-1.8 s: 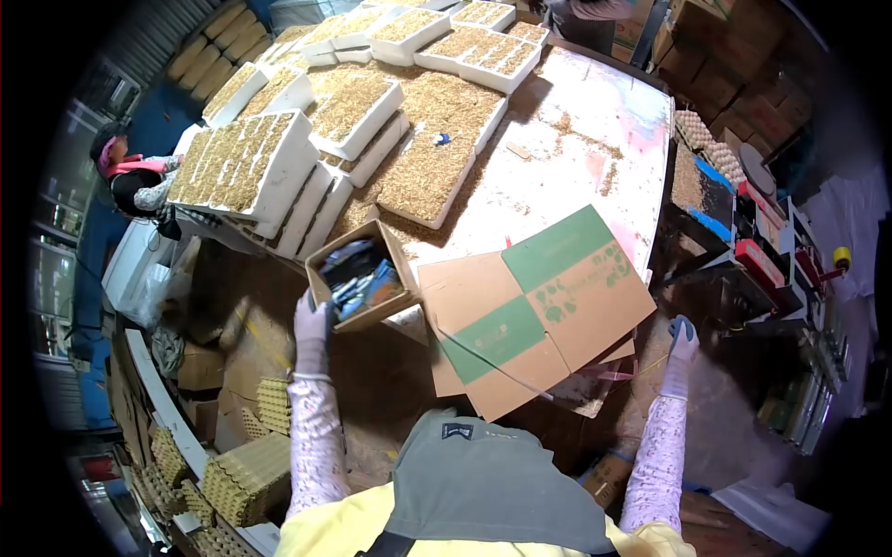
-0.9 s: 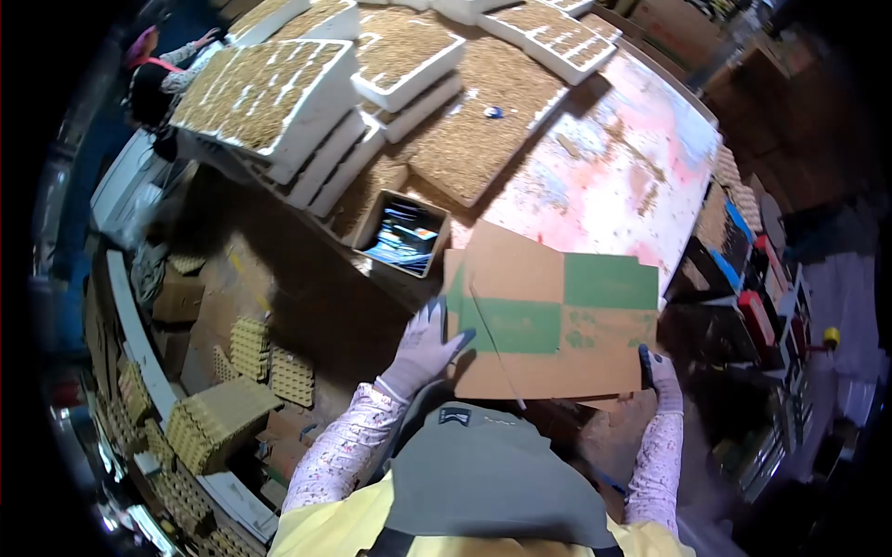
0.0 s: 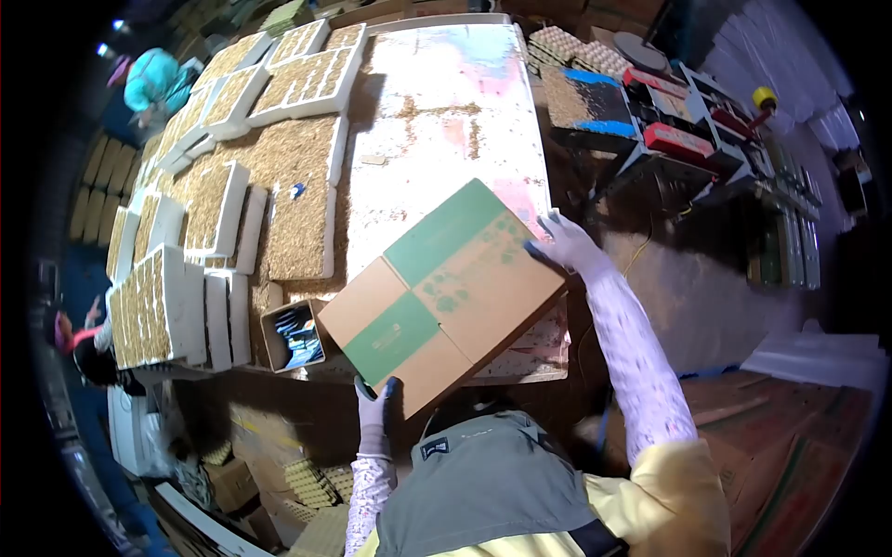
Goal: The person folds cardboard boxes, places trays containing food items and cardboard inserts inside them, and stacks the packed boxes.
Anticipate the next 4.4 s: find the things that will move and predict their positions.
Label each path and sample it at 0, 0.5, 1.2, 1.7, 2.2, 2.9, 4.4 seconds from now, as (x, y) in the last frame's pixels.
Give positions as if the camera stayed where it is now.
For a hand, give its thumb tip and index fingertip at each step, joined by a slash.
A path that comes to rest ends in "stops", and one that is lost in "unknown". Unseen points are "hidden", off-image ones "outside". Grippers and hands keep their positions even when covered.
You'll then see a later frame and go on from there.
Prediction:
stack of flattened green and brown cartons: (443, 304) (465, 316) (430, 321) stops
green and brown carton: (443, 295) (466, 309) (460, 293) (460, 293) (460, 293) (460, 293) (471, 295)
left hand: (392, 380)/(376, 368) (377, 353)/(390, 345) (445, 314)/(451, 263) (496, 388)/(515, 355) (519, 395)/(522, 383) (516, 396)/(543, 365) (338, 316)/(387, 263)
right hand: (532, 246)/(543, 230) (571, 275)/(539, 282) (495, 360)/(520, 305) (464, 408)/(445, 386) (438, 397)/(422, 364) (493, 330)/(508, 288) (543, 354)/(578, 331)

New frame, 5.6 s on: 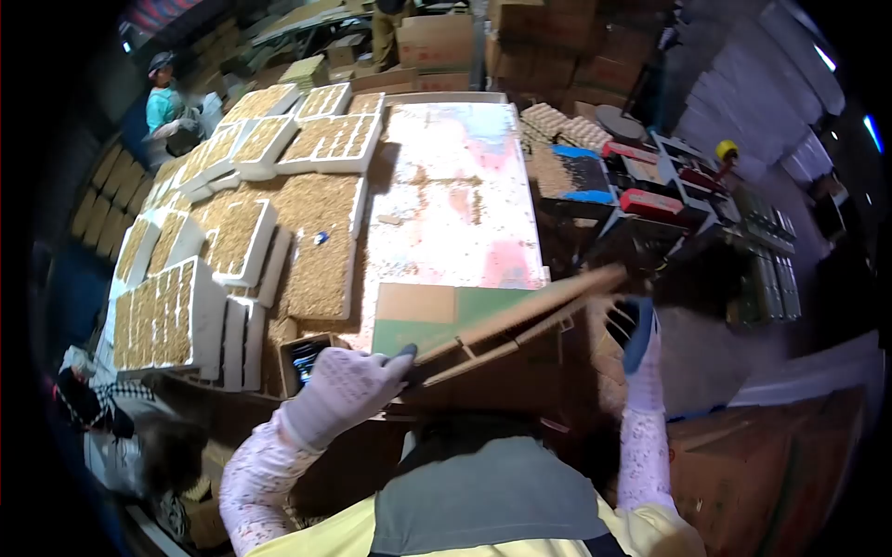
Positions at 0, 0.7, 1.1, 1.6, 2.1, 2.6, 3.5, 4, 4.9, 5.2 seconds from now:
green and brown carton: (502, 341) (480, 341) (475, 342) (477, 319) (501, 320) (486, 330) (450, 330) (457, 318) (450, 322) (450, 322)
white foam tray filled with husks: (315, 287) (315, 287) (315, 287) (315, 287) (321, 284) (318, 259) (450, 309) (451, 318) stops
bundle of cardboard insert sheets: hidden hidden hidden hidden hidden hidden (291, 172) (291, 172) (291, 172) (302, 186)
left hand: (399, 388)/(405, 353) (485, 320)/(510, 303) (487, 407)/(503, 344) (420, 349)/(393, 307) (325, 308)/(310, 300) (285, 289)/(296, 275) (412, 324)/(375, 288) (418, 308)/(406, 287) (259, 246)/(237, 235) (258, 245)/(237, 233)
right hand: (635, 309)/(627, 298) (566, 389)/(544, 367) (555, 345)/(558, 323) (514, 368)/(515, 339) (561, 321)/(576, 291) (542, 308)/(555, 284) (519, 274)/(514, 262) (522, 272)/(517, 258) (290, 173)/(278, 136) (279, 166)/(282, 136)

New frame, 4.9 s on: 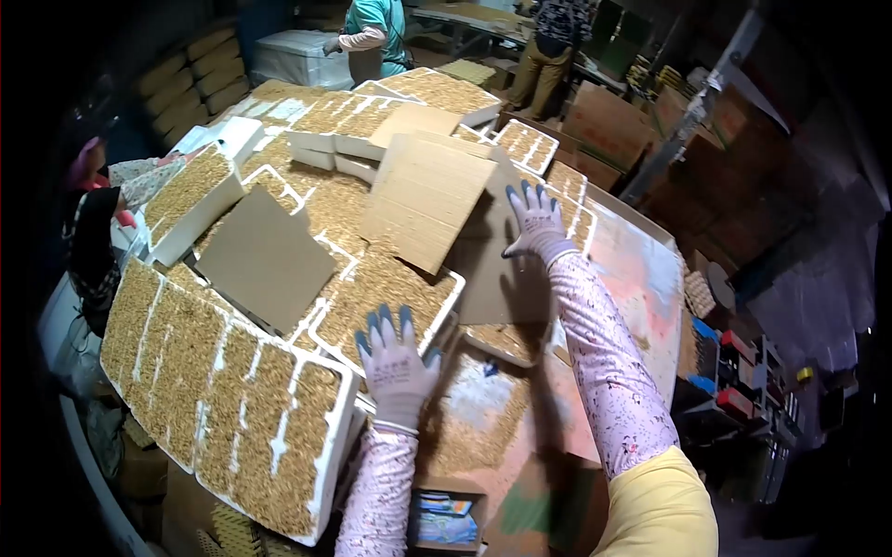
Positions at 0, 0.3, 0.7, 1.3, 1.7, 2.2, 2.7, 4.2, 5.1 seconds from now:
green and brown carton: (581, 508) (581, 508) (581, 508) (581, 508) (581, 508) (581, 508) (618, 508) (677, 437) (677, 437)
green and brown carton: hidden hidden hidden hidden hidden hidden hidden (552, 506) (622, 534)
bundle of cardboard insert sheets: (499, 272) (502, 273) (525, 345) (520, 395) (525, 375) stops
cardboard insert sheet: hidden hidden hidden (538, 401) (690, 432) (647, 533) hidden hidden hidden
left hand: (437, 355)/(401, 313) (436, 352)/(402, 310) (432, 351)/(403, 311) (437, 510)/(435, 510) (435, 519)/(415, 515) (582, 511)/(576, 490) (615, 518)/(604, 494) outside/(551, 556) (657, 497)/(709, 478)
right hand: (505, 253)/(511, 187) (489, 228)/(503, 182) (565, 343)/(581, 300) (581, 404)/(589, 386) (719, 467)/(731, 433) (644, 548)/(651, 522) (644, 514)/(650, 501) (616, 527)/(616, 524) outside

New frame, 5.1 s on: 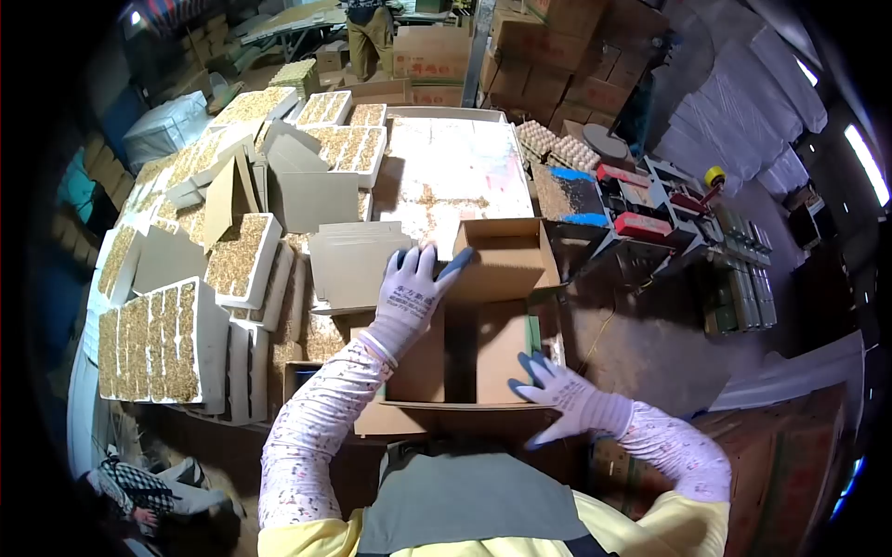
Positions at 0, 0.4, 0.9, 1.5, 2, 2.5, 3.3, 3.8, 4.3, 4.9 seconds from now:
green and brown carton: (460, 355) (454, 327) (436, 367) (442, 358) (438, 376) (450, 414) (436, 362) stops
white foam tray filled with husks: (178, 343) (178, 343) (178, 343) (180, 365) (378, 305) (434, 349) (426, 362) stops
cardboard insert sheet: hidden hidden hidden hidden hidden (372, 273) (341, 294) (367, 244) (502, 249) (450, 292)
small printed packet: hidden hidden hidden hidden hidden hidden hidden hidden (291, 363) (288, 399)
left hand: (435, 293)/(463, 249) (449, 388)/(399, 330) (359, 375)/(325, 335) (181, 403)/(186, 388) (308, 366)/(320, 345) (394, 377)/(358, 355) (309, 383)/(304, 378) (304, 372)/(305, 372) (283, 378)/(280, 375) (264, 393)/(255, 392)
right hand: (536, 427)/(513, 385) (532, 365)/(530, 348) (496, 349)/(514, 311) (494, 341)/(504, 313) (496, 319)/(491, 307) (503, 324)/(495, 313) (363, 281)/(366, 269) (418, 247)/(412, 236) (563, 298)/(564, 256) (527, 334)/(499, 293)

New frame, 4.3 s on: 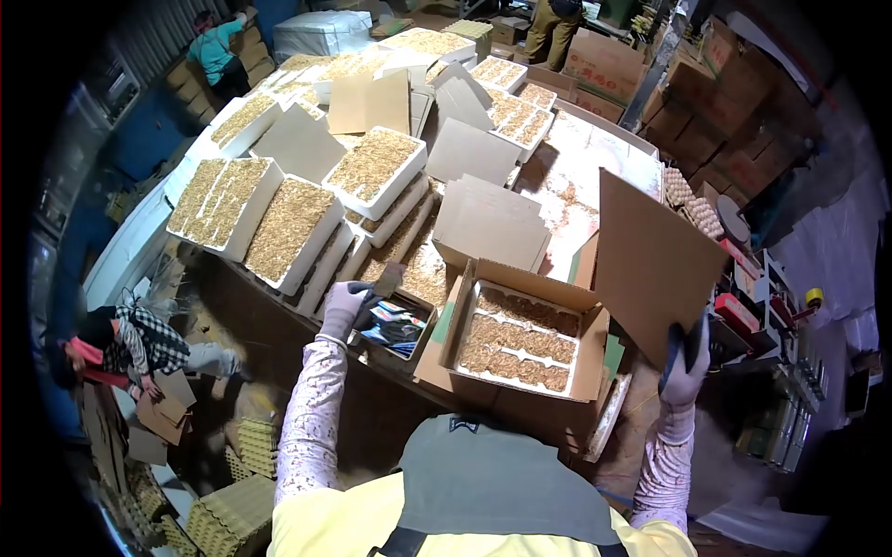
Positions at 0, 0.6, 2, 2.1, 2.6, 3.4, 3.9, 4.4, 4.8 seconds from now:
green and brown carton: (523, 345) (523, 345) (623, 259) (646, 272) (638, 266) stops
green and brown carton: hidden hidden hidden hidden hidden (513, 364) (559, 354) (548, 359) (549, 363)
cardboard insert sheet: (652, 267) (599, 283) hidden hidden hidden hidden hidden hidden hidden
small printed packet: (386, 283) (368, 313) hidden hidden hidden hidden hidden hidden hidden
left hand: (371, 292)/(369, 288) (347, 297)/(338, 292) (572, 247)/(575, 247) (610, 254)/(607, 253) (608, 246)/(587, 226) (463, 406)/(490, 368) (525, 373)/(524, 355) (561, 342)/(596, 330) (542, 402)/(564, 368)
right hand: (678, 335)/(695, 298) (639, 352)/(636, 303) (669, 301)/(658, 305) (673, 305)/(662, 307) (671, 316)/(660, 317) (648, 395)/(638, 396) (641, 314)/(645, 328) (612, 426)/(596, 402) (640, 379)/(628, 366)

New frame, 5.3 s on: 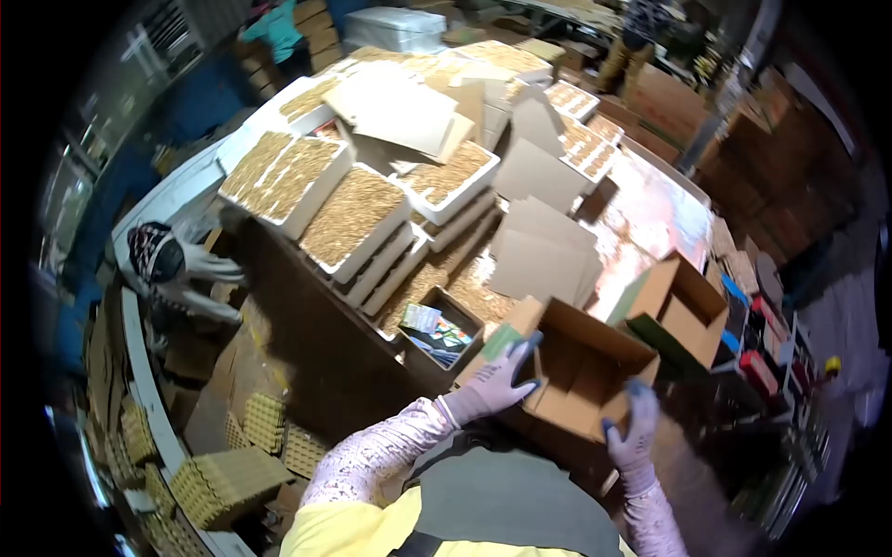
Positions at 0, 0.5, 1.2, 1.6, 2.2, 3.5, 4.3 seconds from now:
green and brown carton: (585, 376) (586, 381) (599, 396) (563, 423) (563, 364) (579, 378) (692, 305)
white foam tray filled with husks: (301, 180) (298, 188) (581, 329) (598, 372) (563, 365) hidden hidden
left hand: (534, 385)/(535, 344) (270, 222)/(269, 221) (499, 341)/(508, 314) (566, 356)/(551, 331) (426, 307)/(406, 286) (556, 355)/(544, 338) (664, 277)/(657, 271)
right hand: (611, 415)/(635, 383) (638, 393)/(649, 379) (644, 384)/(643, 375) (654, 395)/(646, 384) (567, 278)/(576, 236) (637, 392)/(635, 387) (729, 356)/(719, 352)

